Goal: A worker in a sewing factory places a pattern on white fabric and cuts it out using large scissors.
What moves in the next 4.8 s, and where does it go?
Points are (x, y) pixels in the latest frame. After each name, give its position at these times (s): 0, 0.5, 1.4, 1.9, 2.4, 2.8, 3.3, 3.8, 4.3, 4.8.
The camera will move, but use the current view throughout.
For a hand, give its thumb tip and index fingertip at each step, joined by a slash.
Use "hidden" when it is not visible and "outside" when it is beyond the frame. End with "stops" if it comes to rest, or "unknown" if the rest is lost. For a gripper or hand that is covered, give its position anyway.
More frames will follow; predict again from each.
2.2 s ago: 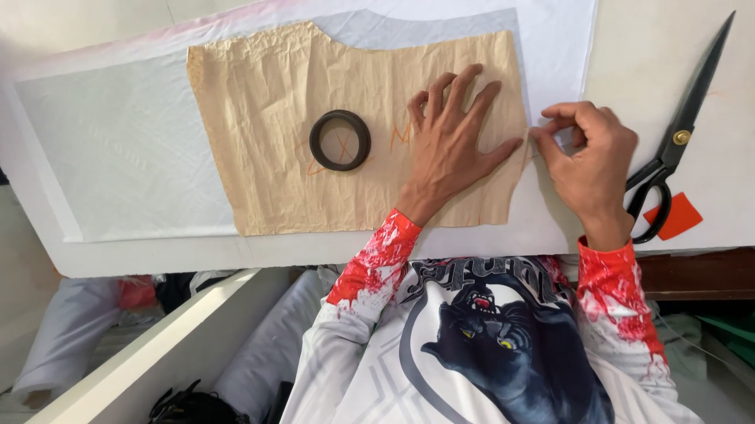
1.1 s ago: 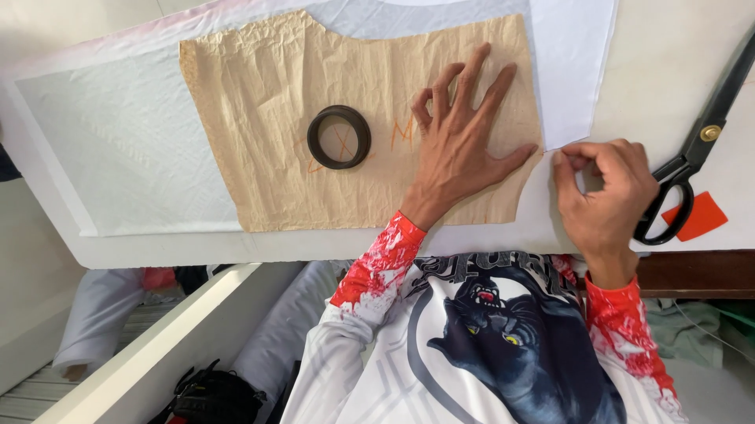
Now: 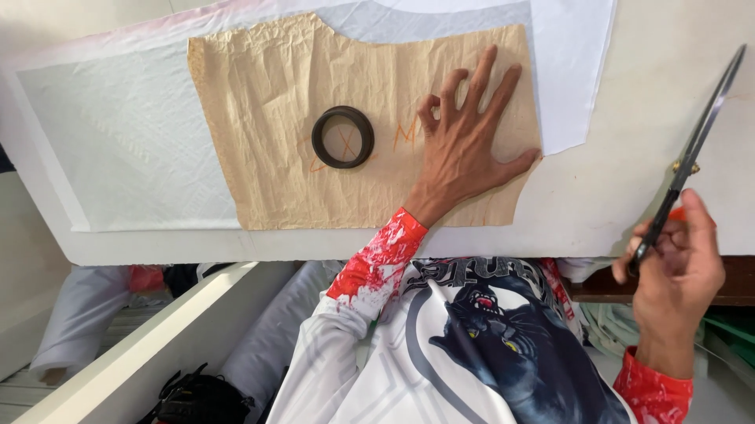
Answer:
large black scissors: (684, 172) (570, 255) (556, 239) (558, 228) (557, 216) (556, 204) (555, 188) (553, 176) (552, 161) (549, 146)
left hand: (538, 154)/(518, 70) (540, 151)/(518, 70) (518, 141)/(513, 69) (522, 141)/(515, 69) (523, 141)/(515, 69) (524, 140)/(515, 69) (524, 139)/(516, 68) (523, 143)/(518, 63) (525, 143)/(520, 57) (524, 144)/(512, 54)
right hand: (634, 234)/(691, 189) (579, 324)/(586, 273) (543, 303)/(571, 259) (541, 294)/(569, 248) (538, 282)/(567, 237) (537, 270)/(566, 225) (536, 255)/(563, 209) (537, 243)/(565, 194) (535, 230)/(562, 181) (531, 218)/(559, 166)

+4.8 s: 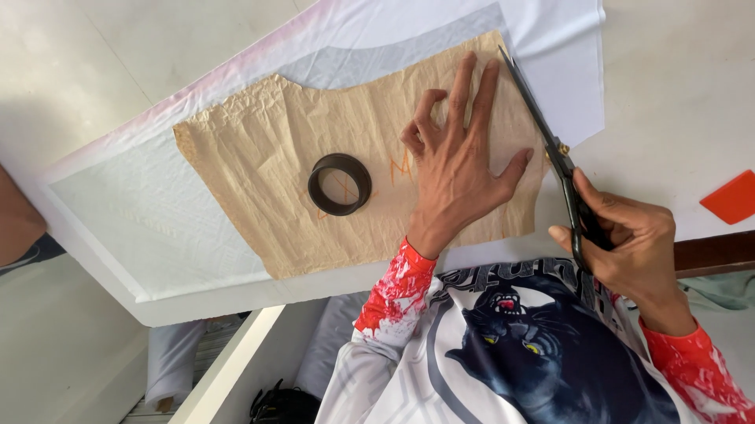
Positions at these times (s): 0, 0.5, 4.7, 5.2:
large black scissors: (557, 153) (553, 138) outside outside
left hand: (528, 154)/(492, 67) (528, 155)/(493, 65) (522, 118)/(475, 71) (387, 119)/(365, 107)
right hand: (552, 232)/(573, 171) (551, 221)/(569, 157) outside outside

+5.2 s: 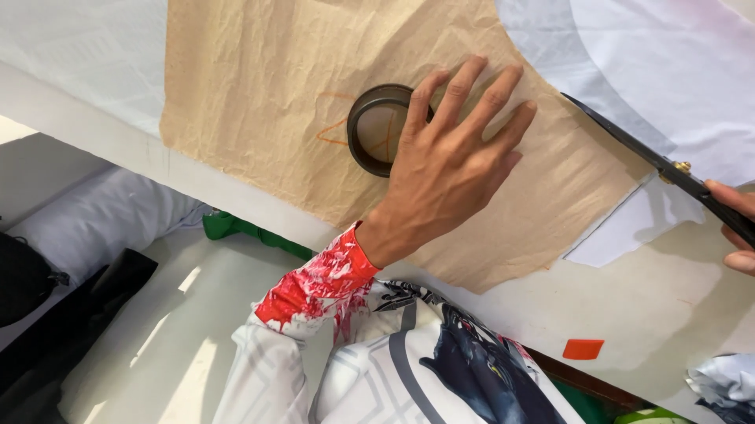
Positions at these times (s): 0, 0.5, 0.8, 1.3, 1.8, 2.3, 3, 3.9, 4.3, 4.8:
large black scissors: (675, 174) (662, 172) (654, 170) (639, 168) (630, 164) (615, 165) (590, 175) (555, 161) (541, 152) (522, 150)
left hand: (512, 132)/(522, 106) (509, 130)/(521, 104) (504, 127)/(515, 101) (471, 75)/(471, 95) (470, 45)/(478, 56) (468, 42)/outside (480, 26)/outside (478, 13)/outside (478, 5)/outside (479, 4)/outside

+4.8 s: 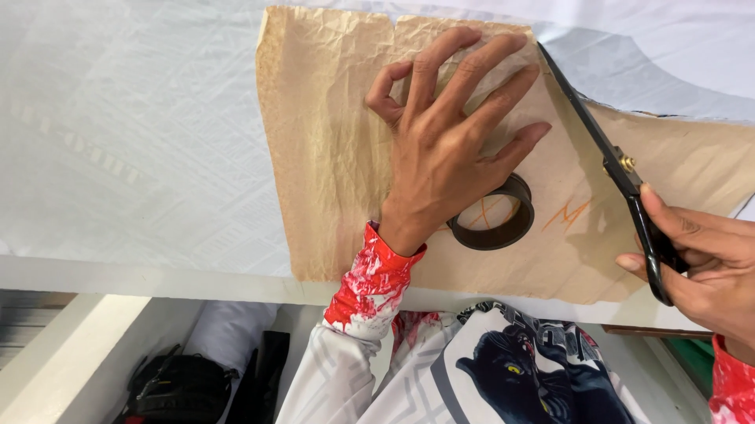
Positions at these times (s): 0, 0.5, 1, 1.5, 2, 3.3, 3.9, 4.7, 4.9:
large black scissors: (621, 167) (603, 164) (588, 163) (568, 157) (564, 137) (732, 383) outside (716, 169) (741, 110)
white fabric offcut: (658, 54) (658, 54) (658, 54) (658, 54) (658, 54) outside hidden hidden hidden
left hand: (550, 103)/(532, 75) (550, 103)/(538, 72) (548, 102)/(542, 72) (545, 87)/(542, 71) (540, 87)/(546, 81) outside (339, 365)/(319, 334) (135, 284)/(117, 290) (173, 314)/(163, 312)
right hand: (626, 256)/(647, 189) (605, 250)/(621, 184) (583, 244)/(606, 187) (548, 246)/(591, 181) (541, 236)/(581, 165) (689, 389)/(662, 382) outside (736, 270)/outside outside

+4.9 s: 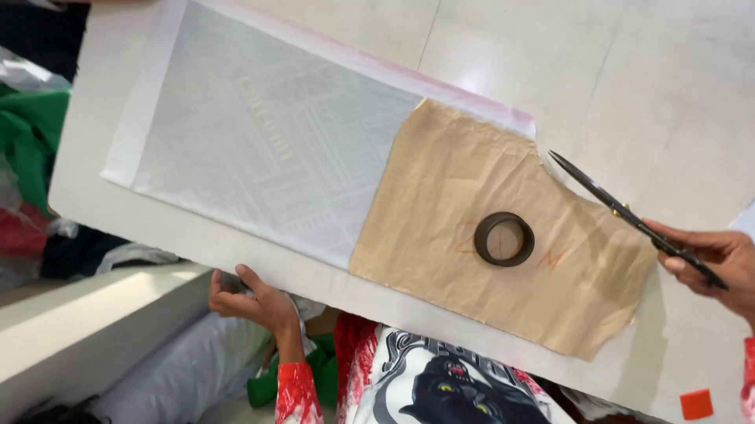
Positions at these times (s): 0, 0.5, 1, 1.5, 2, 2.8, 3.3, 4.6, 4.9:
large black scissors: (624, 213) (610, 177) (610, 175) (597, 169) (588, 162) (570, 147) (560, 139) (527, 125) (517, 118)
left hand: (240, 264)/(221, 267) (257, 261)/(244, 268) (257, 259)/(251, 263) (257, 259)/(247, 267) (257, 259)/(251, 262) (256, 259)/(248, 260) (255, 259)/(246, 258) stops
right hand: (665, 264)/(649, 223) (669, 219)/(633, 183) (664, 216)/(632, 177) (651, 213)/(619, 170) (644, 204)/(609, 163) (628, 188)/(590, 147) (618, 178)/(579, 139) (584, 164)/(544, 124) (576, 155)/(535, 118)

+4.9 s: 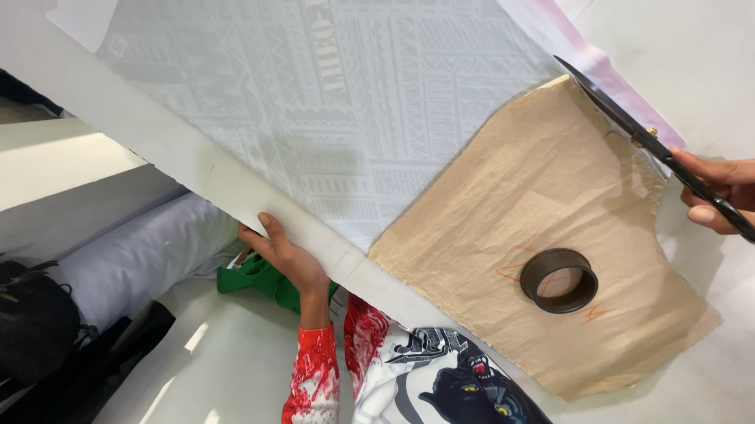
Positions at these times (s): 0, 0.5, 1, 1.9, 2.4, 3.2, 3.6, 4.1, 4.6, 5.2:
large black scissors: (646, 139) (634, 121) (617, 100) (586, 68) (572, 47) outside outside outside outside outside
left hand: (260, 218)/(246, 203) (260, 216)/(246, 203) (259, 215)/(246, 203) (261, 215)/(247, 206) (258, 217)/(248, 208) (270, 221)/(257, 219) (261, 216)/(243, 208) (264, 220)/(243, 215) (268, 220)/(251, 211) (270, 220)/(253, 211)
right hand: (694, 218)/(671, 151) (685, 201)/(660, 133) (670, 180)/(648, 113) (636, 146)/(616, 80) (618, 125)/(601, 56) (575, 81)/(558, 5) (558, 65)/outside (540, 38)/outside (512, 5)/outside outside

